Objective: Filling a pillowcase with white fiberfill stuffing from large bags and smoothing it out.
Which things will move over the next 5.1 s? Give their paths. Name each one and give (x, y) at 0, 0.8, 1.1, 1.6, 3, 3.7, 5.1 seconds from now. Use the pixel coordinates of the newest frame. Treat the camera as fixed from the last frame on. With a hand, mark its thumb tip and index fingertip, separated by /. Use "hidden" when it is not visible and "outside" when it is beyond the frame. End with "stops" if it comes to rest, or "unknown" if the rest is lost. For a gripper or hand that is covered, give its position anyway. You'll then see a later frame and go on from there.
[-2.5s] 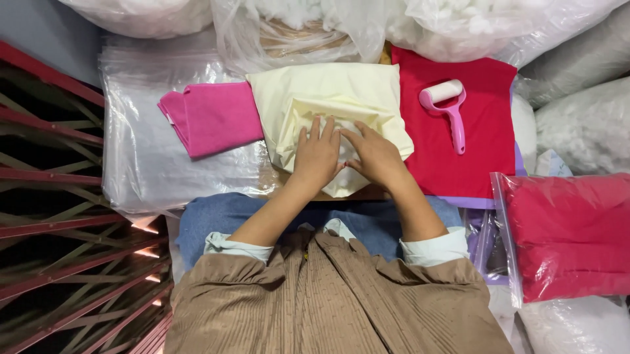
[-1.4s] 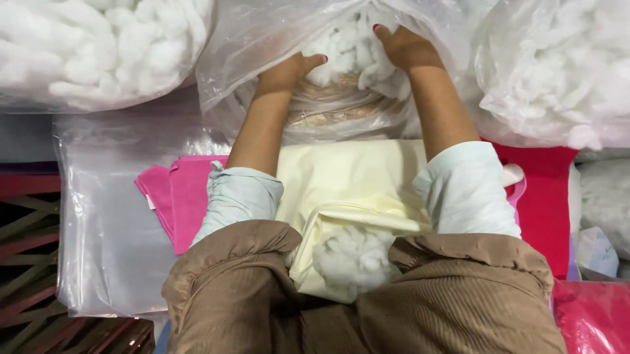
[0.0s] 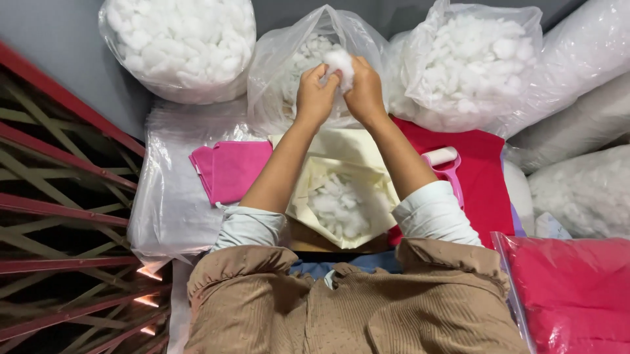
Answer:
clump of white fiberfill: (339, 67) (339, 161) (340, 183) (340, 183) hidden hidden hidden
clump of white fiberfill: hidden hidden hidden hidden hidden (336, 101) (338, 188)
left hand: (338, 75)/(333, 69) (330, 167)/(332, 160) (334, 180)/(331, 166) (328, 184)/(329, 177) (313, 130)/(313, 119) (325, 106)/(322, 106) (317, 180)/(323, 172)
right hand: (344, 77)/(340, 59) (360, 162)/(358, 157) (345, 193)/(342, 175) (354, 188)/(352, 185) (346, 138)/(346, 127) (352, 107)/(349, 104) (356, 190)/(356, 184)

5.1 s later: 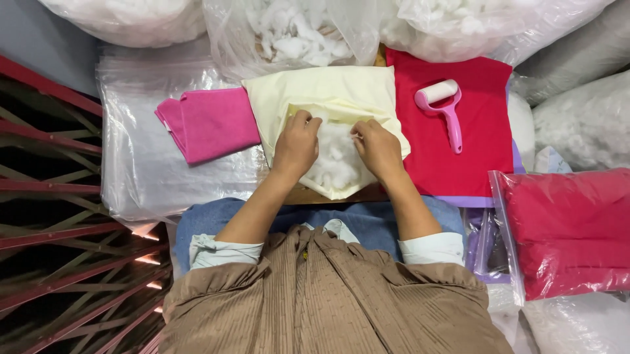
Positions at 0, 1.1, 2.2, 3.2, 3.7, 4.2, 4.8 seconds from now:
clump of white fiberfill: hidden hidden (327, 4) (335, 130) (340, 136) hidden hidden
left hand: (312, 133)/(317, 123) (319, 114)/(317, 101) (305, 2)/outside (337, 133)/(333, 118) (317, 137)/(323, 127) (316, 161)/(312, 150) (332, 181)/(332, 156)
right hand: (356, 141)/(355, 135) (362, 124)/(359, 110) (338, 15)/(335, 2) (346, 149)/(343, 135) (361, 154)/(350, 136) (352, 155)/(343, 142) (346, 189)/(337, 149)

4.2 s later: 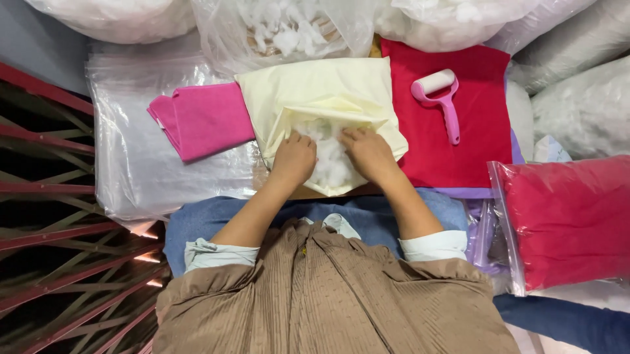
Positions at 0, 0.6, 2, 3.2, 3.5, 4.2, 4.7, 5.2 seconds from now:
cream pillowcase: (321, 116) (321, 116) (348, 88) (331, 116) (327, 105) (320, 111) (325, 111) (330, 108)
left hand: (314, 158)/(310, 147) (330, 178)/(330, 153) (261, 82)/(243, 85) (300, 169)/(289, 163) (329, 131)/(324, 122) (314, 147)/(311, 124) (325, 114)/(320, 113) (327, 121)/(321, 97)
right hand: (350, 151)/(340, 139) (345, 186)/(335, 146) (448, 77)/(466, 66) (412, 141)/(402, 138) (337, 130)/(335, 117) (333, 134)/(334, 117) (329, 117)/(326, 107) (333, 109)/(331, 96)

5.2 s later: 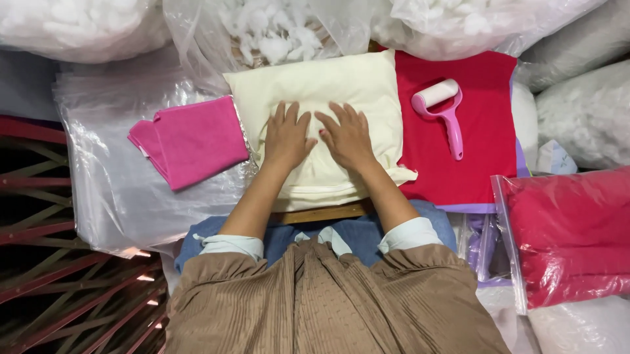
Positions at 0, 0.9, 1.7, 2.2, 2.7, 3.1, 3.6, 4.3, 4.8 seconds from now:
left hand: (314, 141)/(307, 115) (315, 168)/(312, 158) (305, 173)/(299, 151) (296, 154)/(294, 127) (295, 151)/(278, 115) (314, 168)/(314, 137) (309, 173)/(310, 163) (303, 159)/(300, 150) (303, 145)/(292, 112)
right hand: (320, 130)/(318, 114) (348, 153)/(347, 140) (340, 154)/(344, 136) (333, 136)/(340, 119) (334, 128)/(340, 105) (329, 155)/(325, 139) (335, 181)/(326, 159) (356, 148)/(355, 131) (332, 130)/(341, 106)

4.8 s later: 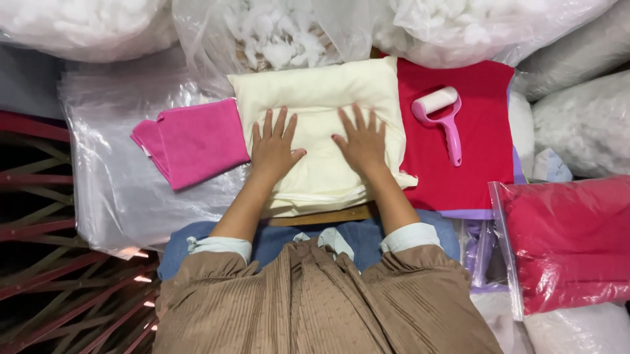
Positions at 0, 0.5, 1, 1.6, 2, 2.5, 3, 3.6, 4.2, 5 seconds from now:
cream pillowcase: (319, 134) (322, 129) (317, 132) (326, 124) (356, 128) (353, 150) (341, 100) (329, 124) (320, 130) (299, 146)
left hand: (304, 150)/(293, 118) (301, 144)/(289, 110) (308, 178)/(306, 145) (275, 196)/(270, 189) (270, 124)/(266, 128) (258, 72)/(246, 64) (265, 116)/(270, 116) (257, 103)/(263, 105) (253, 112)/(255, 117) (330, 141)/(329, 148)
right hand: (333, 135)/(342, 112) (348, 125)/(352, 102) (367, 153)/(367, 126) (393, 177)/(397, 158) (451, 108)/(454, 99) (481, 87)/(480, 66) (437, 93)/(433, 77) (400, 125)/(405, 92) (396, 109)/(397, 106) (359, 123)/(360, 129)

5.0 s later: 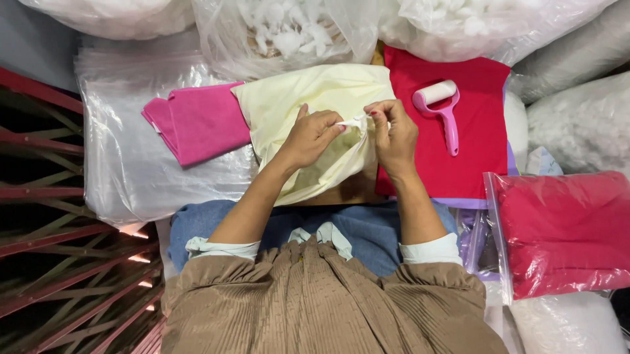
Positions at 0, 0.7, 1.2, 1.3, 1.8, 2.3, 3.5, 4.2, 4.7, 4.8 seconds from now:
cream pillowcase: (313, 128) (311, 129) (322, 128) (326, 123) (330, 115) (327, 103) (327, 119) (326, 123) (319, 130) (318, 131)
left hand: (342, 127)/(340, 134) (332, 119)/(338, 120) (276, 161)/(275, 163) (284, 133)/(283, 135) (284, 118)/(284, 119) (259, 98)/(258, 100) (298, 141)/(299, 134) (280, 105)/(286, 107) (296, 115)/(295, 120) (290, 118)/(288, 112)
right hand: (373, 108)/(373, 114) (322, 144)/(328, 141) (388, 115)/(393, 83) (394, 109)/(398, 74) (393, 116)/(402, 91) (414, 115)/(405, 112) (402, 112)/(395, 111) (378, 131)/(379, 118) (374, 119)/(380, 119) (374, 123)/(382, 110)

